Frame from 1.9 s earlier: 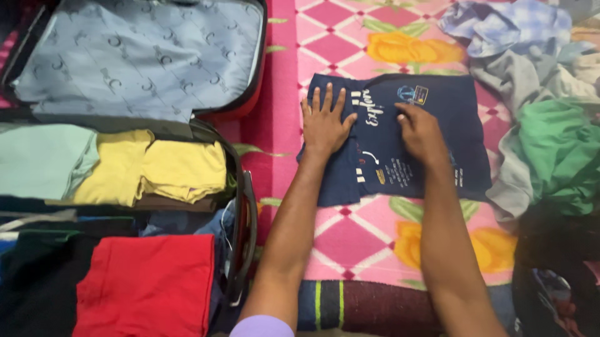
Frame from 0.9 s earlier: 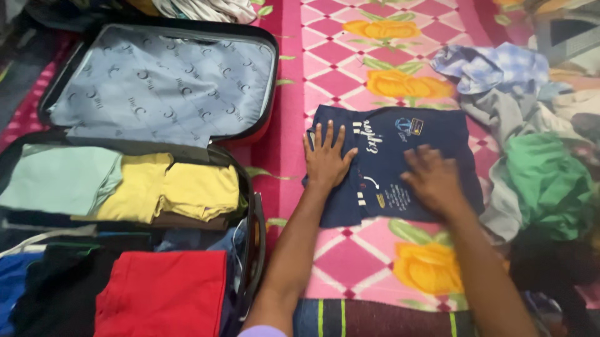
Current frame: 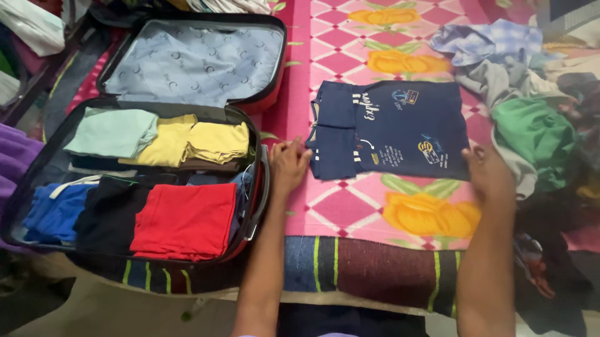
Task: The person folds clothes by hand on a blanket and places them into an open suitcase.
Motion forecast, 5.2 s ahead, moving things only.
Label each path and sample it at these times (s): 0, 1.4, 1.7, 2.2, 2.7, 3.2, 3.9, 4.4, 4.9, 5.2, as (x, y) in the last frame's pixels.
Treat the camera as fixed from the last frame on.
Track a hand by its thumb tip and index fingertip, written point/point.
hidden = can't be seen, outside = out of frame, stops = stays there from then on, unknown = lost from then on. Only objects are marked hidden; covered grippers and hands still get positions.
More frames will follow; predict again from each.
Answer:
navy blue printed T-shirt: (389, 129) (383, 125) (385, 122) (383, 137) (381, 119) (376, 121) (376, 118) (380, 120) (375, 121) (375, 123)
left hand: (309, 149)/(299, 133) (315, 163)/(319, 159) (312, 164)/(314, 157) (309, 161)/(307, 157) (312, 94)/(307, 96) (312, 93)/(305, 92) (344, 117)/(333, 95) (345, 113)/(326, 96) (355, 132)/(340, 105) (319, 115)/(302, 102)
right hand: (464, 151)/(477, 148) (465, 163)/(457, 150) (468, 165)/(468, 157) (475, 168)/(473, 160) (456, 90)/(466, 90) (442, 100)/(451, 102) (348, 143)/(349, 118) (432, 115)/(452, 100) (382, 125)/(384, 106) (432, 118)/(448, 102)

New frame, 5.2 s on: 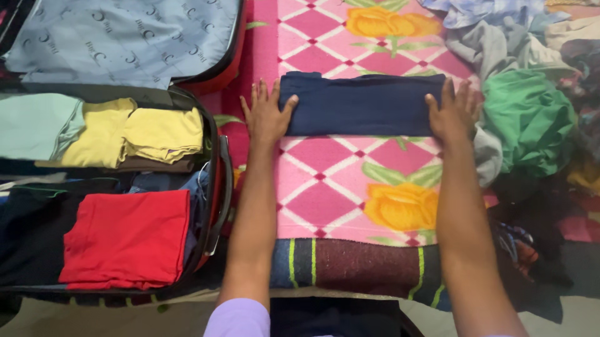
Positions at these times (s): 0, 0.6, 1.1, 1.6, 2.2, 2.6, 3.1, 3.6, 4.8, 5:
left hand: (297, 96)/(276, 78) (288, 92)/(280, 88) (287, 88)/(281, 84) (326, 100)/(315, 76) (288, 86)/(282, 76) (328, 99)/(325, 81) (321, 121)/(300, 83) (291, 86)/(275, 80) (297, 132)/(301, 111) (291, 113)/(290, 98)
right hand: (426, 99)/(445, 79) (450, 98)/(462, 97) (459, 96)/(468, 99) (382, 106)/(386, 83) (443, 102)/(457, 104) (395, 96)/(400, 82) (423, 111)/(450, 90) (437, 109)/(462, 117) (456, 125)/(452, 110) (465, 107)/(461, 96)

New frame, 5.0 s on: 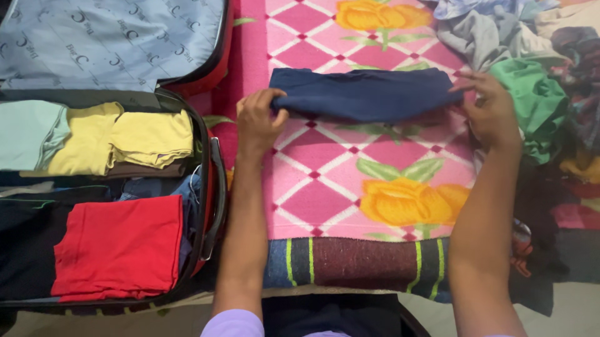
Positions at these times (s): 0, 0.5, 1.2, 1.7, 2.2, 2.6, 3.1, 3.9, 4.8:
navy blue printed T-shirt: (364, 95) (361, 117) (351, 123) (356, 118) (349, 126) (353, 125) (340, 128) (330, 129) (334, 127)
left hand: (284, 113)/(282, 98) (273, 94)/(252, 74) (330, 128)/(321, 99) (291, 115)/(272, 92) (290, 117)/(274, 91) (274, 108)/(257, 92) (273, 106)/(261, 99) (271, 107)/(258, 100) (375, 97)/(366, 94)
right hand: (458, 101)/(454, 91) (447, 83)/(456, 76) (342, 130)/(342, 103) (434, 99)/(454, 82) (406, 121)/(437, 93) (426, 112)/(452, 122) (399, 110)/(412, 101) (350, 143)/(365, 109) (394, 154)/(392, 144)

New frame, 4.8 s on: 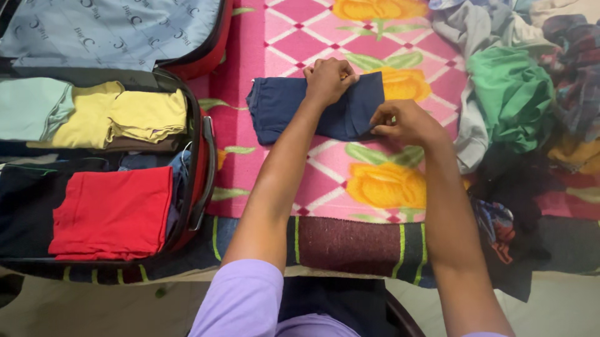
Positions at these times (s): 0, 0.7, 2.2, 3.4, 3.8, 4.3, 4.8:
navy blue printed T-shirt: (319, 108) (318, 110) (351, 104) (355, 107) stops
left hand: (358, 79)/(350, 77) (376, 111)/(376, 81) (393, 77)/(383, 63) (342, 113)/(324, 76) (354, 146)/(346, 97) (322, 127)/(337, 105) (329, 128)/(341, 114)
right hand: (375, 133)/(373, 123) (371, 145)/(376, 141) (414, 70)/(409, 63) (392, 91)/(404, 77) (367, 110)/(370, 83) (403, 132)/(387, 97) (398, 133)/(377, 112)

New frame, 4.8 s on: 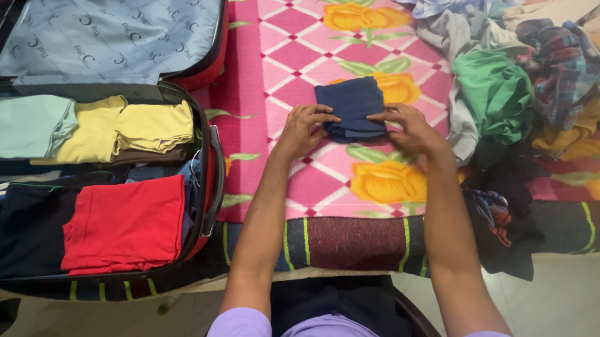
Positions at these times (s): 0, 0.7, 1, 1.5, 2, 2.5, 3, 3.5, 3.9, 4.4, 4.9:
navy blue printed T-shirt: (351, 110) (350, 104) (355, 106) (352, 120) (343, 127) (348, 130) (348, 130) (347, 121) (350, 124) (343, 121) (346, 127)
left hand: (326, 135)/(337, 120) (320, 125)/(335, 107) (328, 113)/(329, 100) (323, 99)/(311, 77) (341, 130)/(337, 103) (349, 162)/(332, 105) (337, 141)/(322, 116) (342, 152)/(320, 116) (336, 142)/(318, 115) (323, 143)/(317, 118) (327, 125)/(302, 114)
right hand: (391, 136)/(371, 117) (384, 124)/(374, 106) (374, 116)/(380, 100) (381, 97)/(382, 81) (353, 121)/(356, 100) (365, 125)/(385, 102) (370, 139)/(379, 117) (382, 138)/(387, 125) (382, 117)/(373, 108) (376, 124)/(372, 106) (359, 135)/(377, 138)

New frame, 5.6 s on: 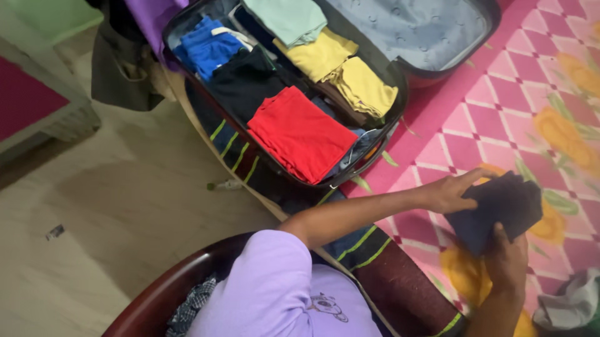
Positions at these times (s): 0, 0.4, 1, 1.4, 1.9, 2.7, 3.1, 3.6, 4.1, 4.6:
navy blue printed T-shirt: (495, 212) (484, 128) (363, 75) (356, 89) (348, 89) (352, 89) (374, 115) stops
left hand: (472, 207)/(493, 176) (458, 121)/(476, 79) (337, 64)/(346, 47) (353, 81)/(363, 55) (352, 108)/(366, 80) (394, 99)/(416, 77) (472, 202)/(479, 184) (528, 253)/(540, 230) (529, 255)/(537, 242) (529, 255)/(537, 244)
right hand: (494, 222)/(498, 206) (484, 145)/(492, 127) (370, 88)/(416, 55) (368, 90)/(379, 67) (359, 99)/(369, 81) (389, 122)/(401, 96) (477, 206)/(498, 192) (534, 259)/(543, 252) (592, 292)/outside outside

